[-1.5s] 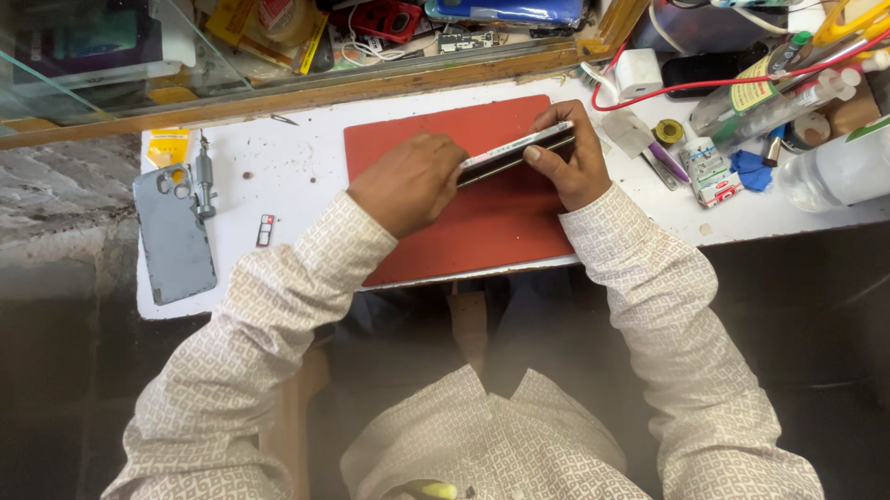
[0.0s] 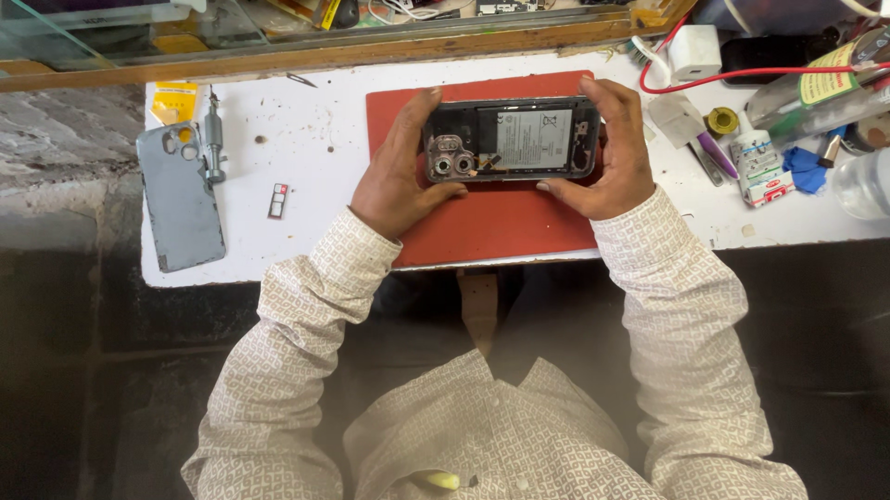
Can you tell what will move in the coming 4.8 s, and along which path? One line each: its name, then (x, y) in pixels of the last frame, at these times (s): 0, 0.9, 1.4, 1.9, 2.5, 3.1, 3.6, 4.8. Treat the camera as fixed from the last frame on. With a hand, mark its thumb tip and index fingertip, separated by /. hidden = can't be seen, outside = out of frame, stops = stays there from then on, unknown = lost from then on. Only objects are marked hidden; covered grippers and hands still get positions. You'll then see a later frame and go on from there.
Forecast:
left hand: (465, 195)/(436, 92) (466, 201)/(436, 96) (451, 159)/(446, 111) (446, 161)/(444, 125) (302, 137)/(297, 127) (345, 176)/(326, 144) (453, 206)/(424, 107) (448, 203)/(423, 117)
right hand: (538, 187)/(581, 82) (542, 190)/(580, 86) (544, 188)/(581, 87) (543, 188)/(580, 86) (545, 191)/(575, 90) (547, 190)/(573, 94) (546, 193)/(576, 98) (561, 150)/(579, 99)

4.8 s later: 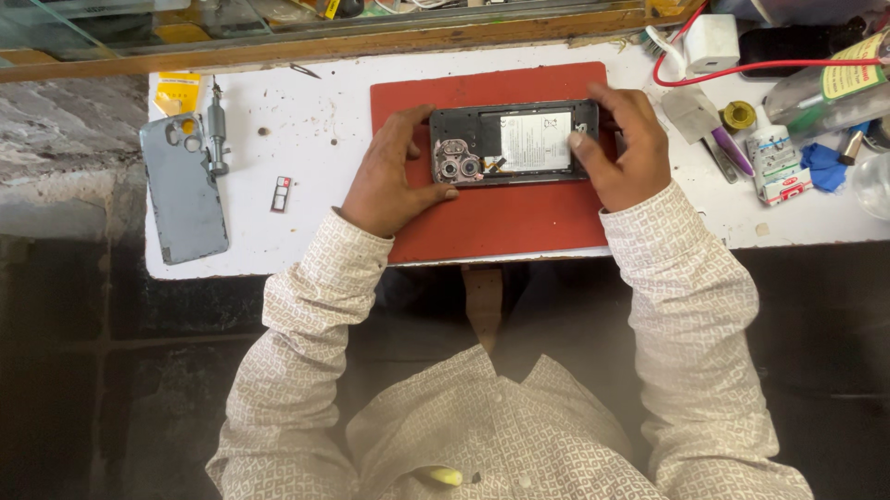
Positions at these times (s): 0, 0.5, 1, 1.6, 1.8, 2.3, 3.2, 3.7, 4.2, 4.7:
left hand: (453, 198)/(428, 110) (495, 149)/(472, 111) (506, 147)/(483, 109) (505, 146)/(486, 106) (507, 147)/(489, 105) (506, 147)/(488, 110) (504, 152)/(483, 114) (502, 149)/(483, 109) (466, 163)/(462, 94) (441, 185)/(443, 120)
right hand: (569, 145)/(589, 92) (571, 138)/(580, 106) (575, 138)/(580, 111) (575, 133)/(589, 99) (573, 134)/(584, 103) (592, 114)/(592, 95) (614, 111)/(614, 92) (612, 112)/(612, 97) (594, 139)/(601, 104) (569, 182)/(567, 123)

